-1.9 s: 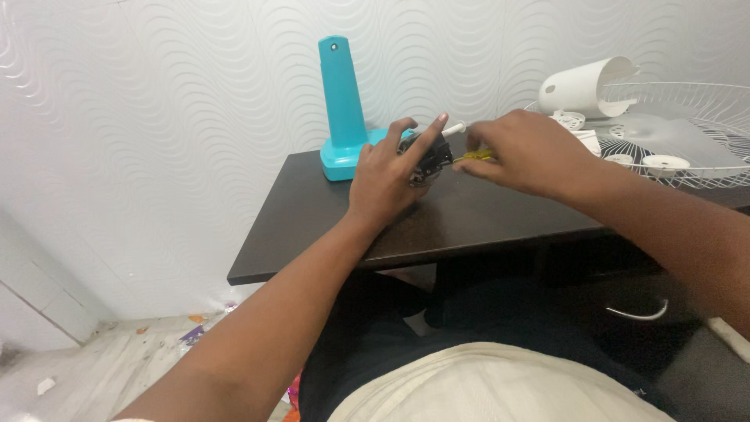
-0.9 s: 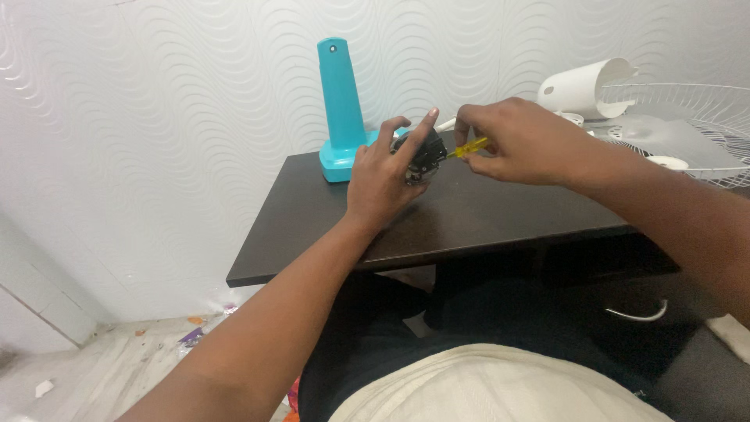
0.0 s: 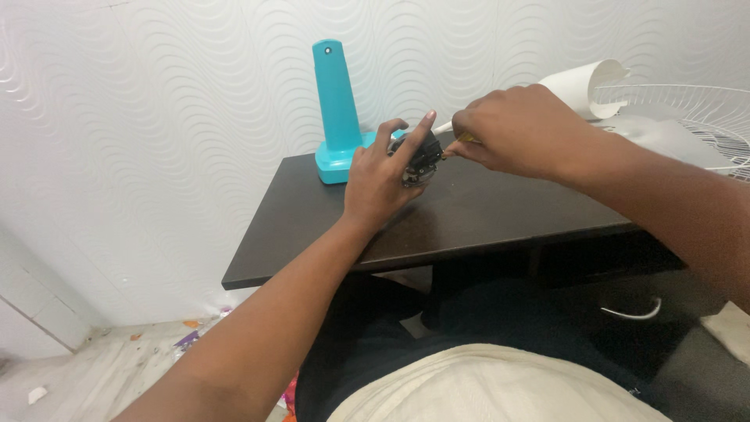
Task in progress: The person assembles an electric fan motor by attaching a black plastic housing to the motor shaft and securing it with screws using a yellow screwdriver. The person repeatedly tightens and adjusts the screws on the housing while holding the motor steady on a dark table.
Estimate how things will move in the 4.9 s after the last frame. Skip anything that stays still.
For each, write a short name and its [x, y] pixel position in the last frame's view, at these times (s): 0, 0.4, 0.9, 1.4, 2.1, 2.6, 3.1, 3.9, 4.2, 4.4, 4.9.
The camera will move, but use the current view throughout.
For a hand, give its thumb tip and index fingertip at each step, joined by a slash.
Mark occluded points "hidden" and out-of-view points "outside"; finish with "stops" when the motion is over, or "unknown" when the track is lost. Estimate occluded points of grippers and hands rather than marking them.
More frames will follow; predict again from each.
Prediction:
fan motor with black housing: [420, 158] [431, 165] [436, 170] [433, 172] [436, 170] [441, 169] [437, 165] [447, 171] [444, 166] stops
yellow screwdriver: [464, 140] [473, 168] [476, 185] [478, 182] [478, 189] [507, 194] stops
left hand: [425, 183]/[433, 115] [434, 190]/[431, 112] [421, 196]/[431, 127] [421, 194]/[429, 121] [416, 192]/[434, 121] [431, 192]/[440, 117] [447, 198]/[428, 112] [437, 201]/[449, 124] [431, 192]/[446, 122] [423, 189]/[442, 121] [423, 191]/[441, 121]
right hand: [459, 154]/[481, 140] [469, 180]/[482, 166] [469, 197]/[476, 180] [464, 187]/[472, 182] [484, 196]/[495, 197] [486, 187]/[485, 147] [481, 165]/[487, 146] [537, 154]/[534, 140] [532, 168]/[532, 144] [530, 164]/[530, 146] [529, 176]/[519, 157]

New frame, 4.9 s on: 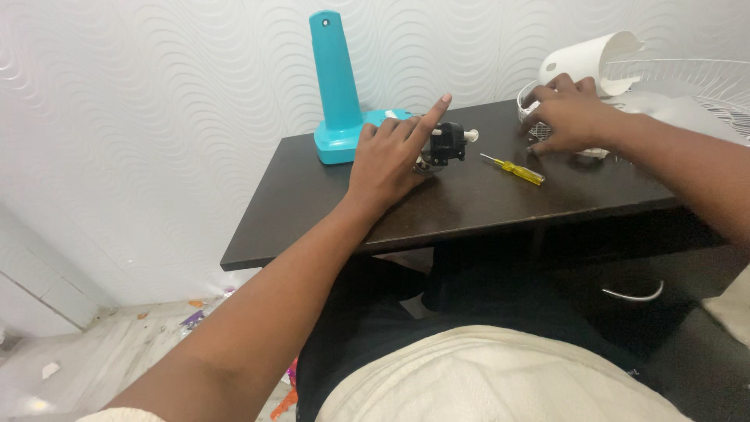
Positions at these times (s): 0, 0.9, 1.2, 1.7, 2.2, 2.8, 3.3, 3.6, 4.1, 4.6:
fan motor with black housing: [442, 144] [442, 145] [442, 145] [440, 147] [441, 156] [438, 160] [438, 154] [439, 151] [446, 141] [444, 142]
left hand: [424, 173]/[444, 98] [427, 172]/[446, 99] [425, 173]/[446, 98] [414, 175]/[437, 98] [416, 178]/[429, 123] [456, 159]/[419, 136] [434, 178]/[422, 129] [443, 176]/[427, 128] [464, 164]/[430, 124] [454, 148]/[442, 127]
right hand: [534, 158]/[525, 137] [553, 154]/[545, 134] [534, 158]/[532, 152] [514, 159]/[507, 160] [508, 157]/[512, 149] [508, 163]/[513, 154] [509, 164]/[517, 156] [509, 165]/[517, 155] [516, 157]/[510, 143] [511, 155]/[509, 148]

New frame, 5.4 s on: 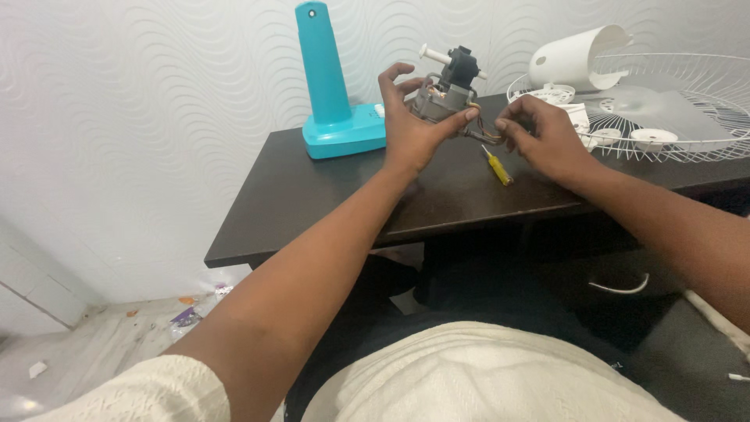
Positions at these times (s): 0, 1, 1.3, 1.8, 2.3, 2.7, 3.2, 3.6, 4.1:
fan motor with black housing: [446, 96] [439, 109] [432, 108] [434, 110] [433, 111] [427, 108] stops
yellow screwdriver: [497, 166] [497, 166] [497, 166] [497, 166] [497, 166] [497, 166] [504, 150] [488, 91] [478, 92]
small metal screw: hidden [446, 81] [466, 106] [454, 117] [450, 118] hidden hidden hidden hidden
left hand: [473, 117]/[409, 69] [472, 139]/[437, 88] [470, 134]/[424, 77] [473, 136]/[430, 76] [470, 134]/[428, 76] [465, 134]/[415, 75] stops
right hand: [503, 128]/[505, 126] [450, 73]/[455, 70] [471, 115]/[472, 104] [459, 125]/[459, 115] [455, 127]/[453, 116] [486, 118]/[486, 107] [509, 161]/[521, 156] [499, 114]/[493, 96] [482, 114]/[488, 96]

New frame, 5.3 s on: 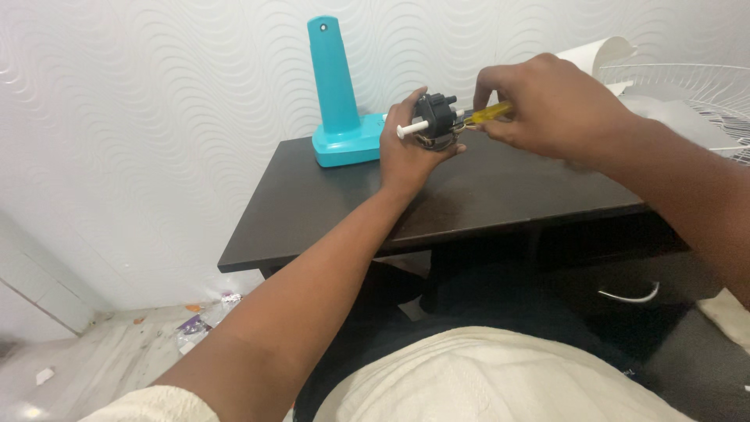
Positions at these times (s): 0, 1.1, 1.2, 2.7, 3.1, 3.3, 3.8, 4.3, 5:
yellow screwdriver: [486, 114] [486, 100] [485, 102] [483, 89] [480, 90] [483, 90] [469, 106] [474, 93] [466, 95]
right hand: [485, 124]/[488, 98] [488, 107]/[501, 88] [497, 120]/[500, 78] [485, 105]/[501, 81] [483, 103]/[485, 71] [478, 105]/[499, 82] [475, 103]/[508, 85] [475, 98]/[490, 77] [471, 99]/[479, 81]

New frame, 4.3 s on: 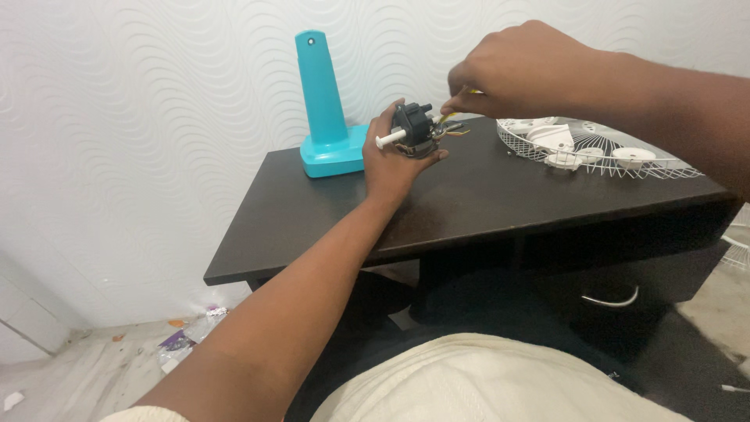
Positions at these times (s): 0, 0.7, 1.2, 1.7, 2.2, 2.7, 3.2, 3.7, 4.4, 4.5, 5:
fan motor with black housing: [415, 129] [417, 130] [423, 134] [433, 139] [448, 155] [452, 156] [453, 159] [452, 157] [456, 144] stops
yellow screwdriver: [457, 104] [449, 106] [455, 109] [471, 131] [487, 166] [503, 162] [491, 168] [494, 168] [510, 155] [509, 156] [534, 138]
left hand: [447, 156]/[401, 99] [448, 158]/[404, 99] [451, 167]/[414, 103] [452, 173]/[428, 108] [453, 186]/[443, 125] [455, 189]/[448, 124] [451, 184]/[445, 130] [453, 185]/[446, 124] [472, 187]/[438, 112] [471, 187]/[438, 112] [452, 178]/[449, 116]
right hand: [459, 109]/[473, 89] [454, 110]/[463, 92] [462, 115]/[462, 96] [477, 140]/[476, 124] [488, 168]/[491, 160] [495, 175]/[498, 158] [493, 182]/[491, 170] [495, 173]/[497, 165] [517, 164]/[513, 160] [512, 162]/[505, 156] [522, 148]/[524, 129]

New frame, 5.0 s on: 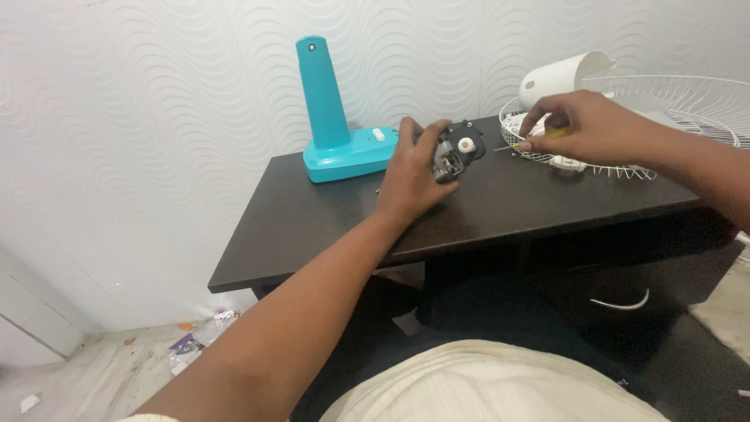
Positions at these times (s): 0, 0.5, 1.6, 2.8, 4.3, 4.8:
fan motor with black housing: [454, 151] [463, 162] stops
yellow screwdriver: [536, 141] [520, 128] [516, 139] [512, 133] [502, 131] [504, 129]
left hand: [454, 183]/[449, 121] [449, 189]/[466, 131] [446, 186]/[470, 139] stops
right hand: [523, 151]/[525, 131] [524, 136]/[525, 125] [525, 156]/[522, 129] [506, 143]/[518, 134] stops

